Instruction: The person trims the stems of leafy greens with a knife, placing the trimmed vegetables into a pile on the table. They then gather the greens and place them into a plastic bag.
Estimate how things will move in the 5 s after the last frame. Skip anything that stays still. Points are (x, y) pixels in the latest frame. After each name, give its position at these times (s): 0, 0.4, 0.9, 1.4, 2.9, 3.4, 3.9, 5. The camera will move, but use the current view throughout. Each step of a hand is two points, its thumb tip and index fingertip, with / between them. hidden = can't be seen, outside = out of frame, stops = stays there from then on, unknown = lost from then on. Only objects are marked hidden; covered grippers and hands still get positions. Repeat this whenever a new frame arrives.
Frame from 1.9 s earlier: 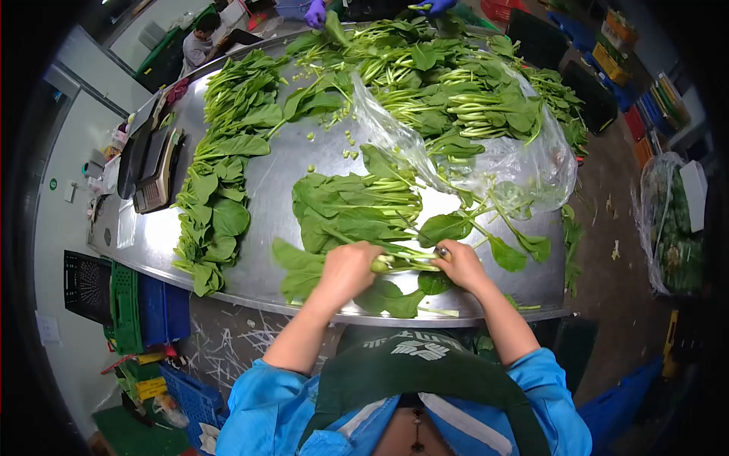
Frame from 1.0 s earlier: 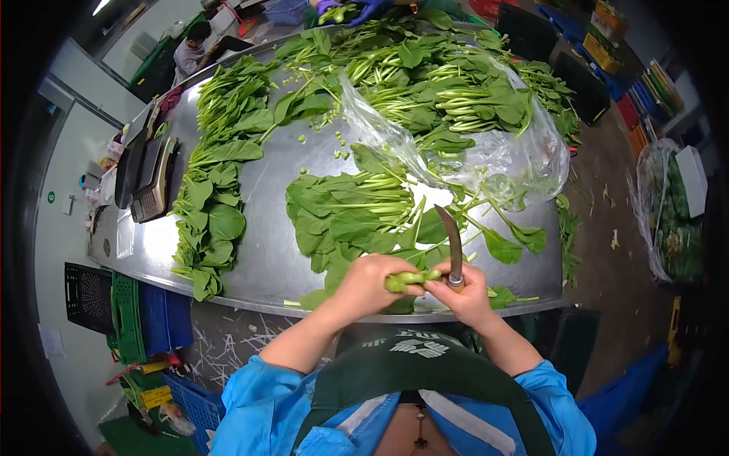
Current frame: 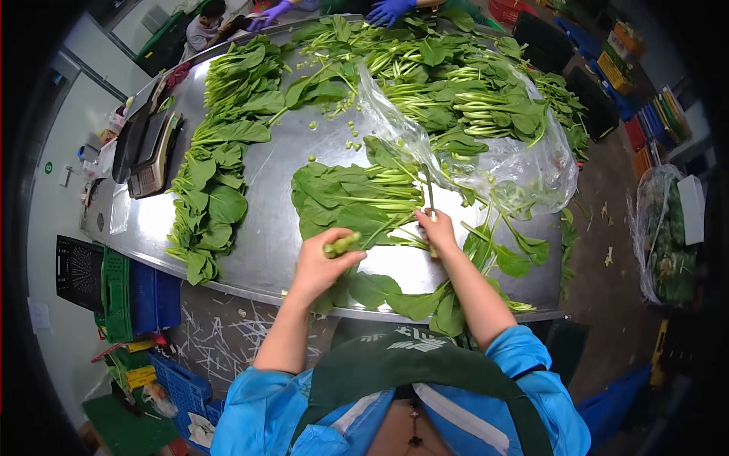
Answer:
curved knife with wooden handle: (429, 198) (450, 196) (444, 252) (490, 231) (441, 246) (485, 207) (472, 201) (466, 222)
bunch of leafy greens: (338, 251) (365, 249) (404, 258) (382, 259) (405, 276) (392, 255) (385, 241) (349, 249)
left hand: (360, 249)/(349, 238) (375, 241)/(372, 229) (425, 268)/(425, 247) (408, 267)/(399, 248) (419, 297)/(426, 278) (420, 271)/(423, 258) (403, 216)/(394, 199) (369, 258)/(361, 239)
right hand: (415, 213)/(421, 213) (412, 241)/(426, 228) (462, 277)/(471, 271) (458, 272)/(463, 261) (461, 273)/(468, 265) (453, 249)/(453, 233) (437, 243)/(442, 232) (454, 232)/(460, 227)

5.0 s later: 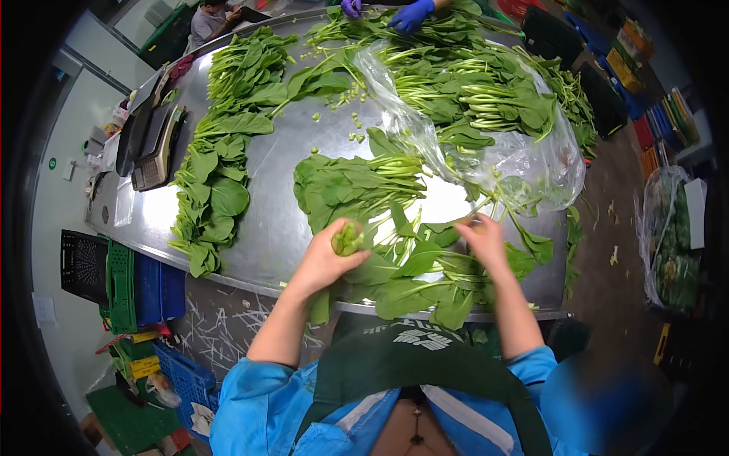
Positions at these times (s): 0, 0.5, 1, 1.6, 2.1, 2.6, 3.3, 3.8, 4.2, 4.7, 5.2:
curved knife with wooden handle: (469, 218) (435, 212) (444, 160) (454, 199) (436, 254) (479, 201) (418, 203) (454, 207) (429, 242) (481, 215) (492, 190)
bunch of leafy greens: (347, 245) (342, 260) (369, 256) (377, 262) (396, 271) (334, 248) (303, 242) (394, 265) (398, 274) (403, 274) (376, 241)
left hand: (368, 255)/(360, 235) (362, 257)/(361, 244) (390, 263)/(383, 241) (386, 268)/(393, 244) (403, 276)/(414, 254) (355, 263)/(345, 234) (326, 244)/(315, 227) (408, 280)/(409, 258) (412, 290)/(414, 264) (413, 280)/(413, 261) (400, 252)/(387, 227)
right hand: (457, 228)/(464, 223) (420, 225)/(428, 216) (431, 182)/(437, 177) (414, 250)/(423, 233) (458, 274)/(466, 268) (454, 247)/(458, 238) (415, 229)/(422, 213) (428, 253)/(440, 236) (449, 266)/(458, 258) (443, 260)/(447, 244) (452, 233)/(460, 222)

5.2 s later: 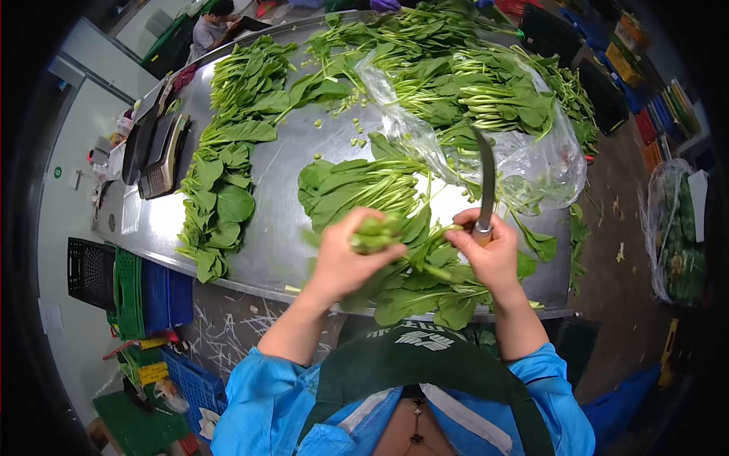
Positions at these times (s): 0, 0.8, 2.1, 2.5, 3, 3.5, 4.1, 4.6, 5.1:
curved knife with wooden handle: (487, 188) (416, 186) (465, 220) (476, 239) (409, 216) (410, 163) (444, 143) (417, 167) (417, 160)
bunch of leafy greens: (376, 242) (269, 267) (384, 270) (417, 255) (379, 264) (314, 271) (326, 256) (326, 248) (347, 268)
left hand: (399, 252)/(386, 228) (259, 252)/(252, 227) (400, 286)/(399, 263) (426, 274)/(427, 246) (403, 278)/(401, 250) (314, 260)/(314, 239) (342, 263)/(335, 240) (340, 255)/(333, 226) (353, 268)/(350, 245)
right hand: (450, 232)/(457, 221) (408, 208)/(415, 190) (473, 248)/(477, 243) (442, 242)/(452, 221) (407, 252)/(412, 235) (414, 179)/(417, 168) (428, 184)/(434, 178) (427, 182)/(425, 169) (407, 195)/(415, 189)

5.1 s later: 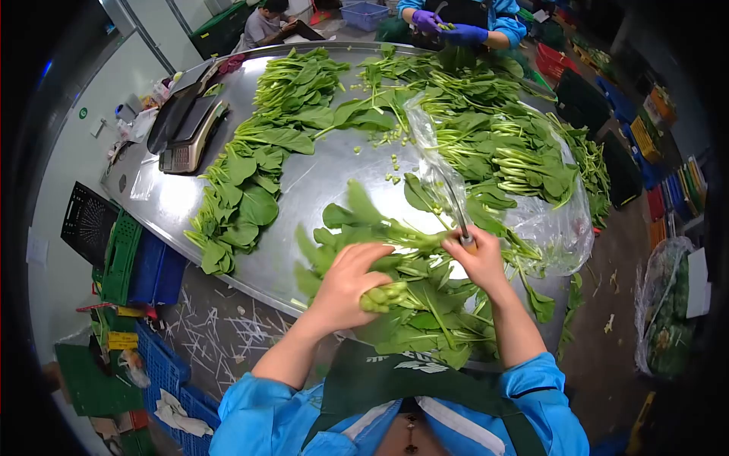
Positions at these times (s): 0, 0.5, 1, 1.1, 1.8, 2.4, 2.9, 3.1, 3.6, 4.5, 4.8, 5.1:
curved knife with wooden handle: (458, 213) (462, 282) (506, 287) (518, 276) (526, 252) (495, 234) (443, 230) (419, 229) (463, 225) (504, 263) (564, 227) (474, 262)
bunch of leafy greens: (379, 299) (412, 301) (393, 302) (402, 300) (385, 263) (341, 267) (268, 274) (298, 271) (404, 291) (431, 308) (380, 258) (403, 273)
left hand: (383, 300)/(388, 279) (430, 323)/(438, 295) (407, 329)/(415, 307) (418, 325)/(425, 300) (398, 268)/(404, 244) (359, 280)/(360, 240) (266, 267)/(260, 237) (312, 276)/(307, 247) (399, 303)/(408, 280) (435, 322)/(452, 294) (403, 266)/(410, 228) (427, 295)/(433, 263)
right hand: (443, 243)/(449, 239) (474, 306)/(483, 300) (498, 296)/(507, 292) (485, 302)/(490, 291) (493, 281)/(504, 269) (489, 249)/(499, 230) (442, 248)/(446, 244) (416, 245)/(423, 236) (433, 270)/(438, 254) (472, 293)/(479, 281) (522, 258)/(523, 245) (454, 273)/(458, 255)

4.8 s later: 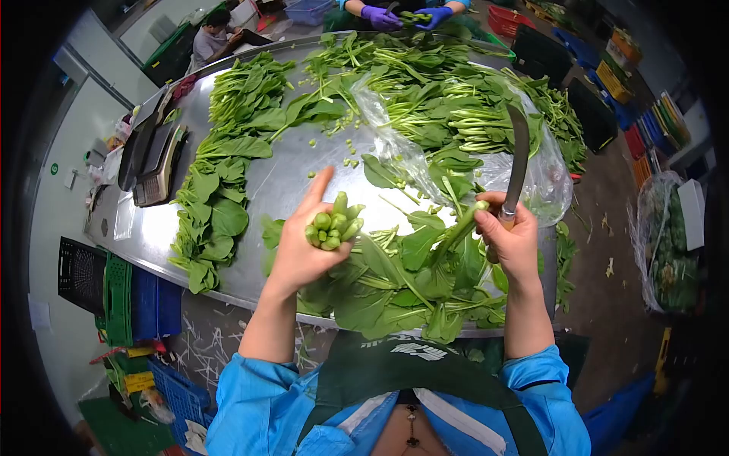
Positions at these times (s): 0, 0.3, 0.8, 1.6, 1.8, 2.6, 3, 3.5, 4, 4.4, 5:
curved knife with wooden handle: (518, 171) (419, 226) (438, 175) (355, 232) (370, 228) (402, 220) (485, 247) (442, 262) (417, 250) (461, 237) (443, 228)
bunch of leafy greens: (338, 242) (363, 252) (274, 255) (205, 253) (196, 234) stops
bunch of leafy greens: hidden hidden hidden hidden hidden hidden (367, 279) (368, 263) (363, 266) (300, 215) (354, 236)
left hand: (353, 244)/(352, 205) (381, 269)/(383, 235) (271, 256)/(271, 232) (149, 246)/(155, 231) (141, 226)/(152, 217) (323, 228)/(326, 222) (354, 248)/(353, 235) (379, 258)/(377, 250) (413, 266)/(408, 248) (348, 198)/(342, 194) (382, 249)/(375, 221)
right hand: (477, 213)/(478, 199) (401, 241)/(401, 222) (443, 194)/(448, 174) (363, 255)/(368, 237) (377, 254)/(376, 238) (401, 234)/(409, 231) (479, 260)/(485, 256) (431, 269)/(439, 263) (432, 271)/(440, 265) (451, 260)/(456, 265) (430, 258)/(435, 254)

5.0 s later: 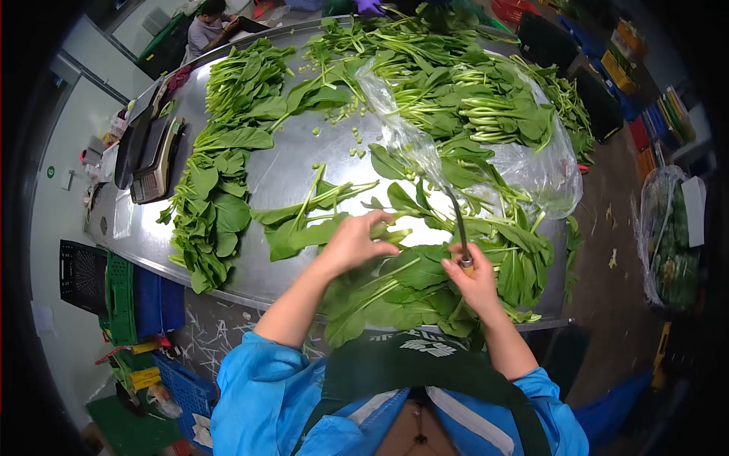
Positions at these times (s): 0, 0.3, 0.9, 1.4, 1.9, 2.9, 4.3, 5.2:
curved knife with wooden handle: (460, 228) (418, 249) (468, 237) (451, 231) (457, 223) (485, 222) (481, 256) (381, 270)
bunch of leafy greens: (367, 237) (372, 250) (384, 257) (394, 270) (309, 203) (363, 232) (405, 277) (298, 245)
left hand: (395, 250)/(387, 220) (408, 259)/(400, 241) (408, 276)/(404, 257) (418, 282)/(411, 250) (339, 196)/(330, 190) (387, 228)/(395, 210) (431, 283)/(431, 263) (298, 219)/(292, 202)
right hand: (446, 260)/(451, 255) (433, 275)/(441, 267) (454, 270)/(459, 262) (429, 270)/(430, 259) (437, 258)/(439, 251) (455, 256)/(460, 246) (474, 275)/(474, 269) (403, 285)/(404, 273)

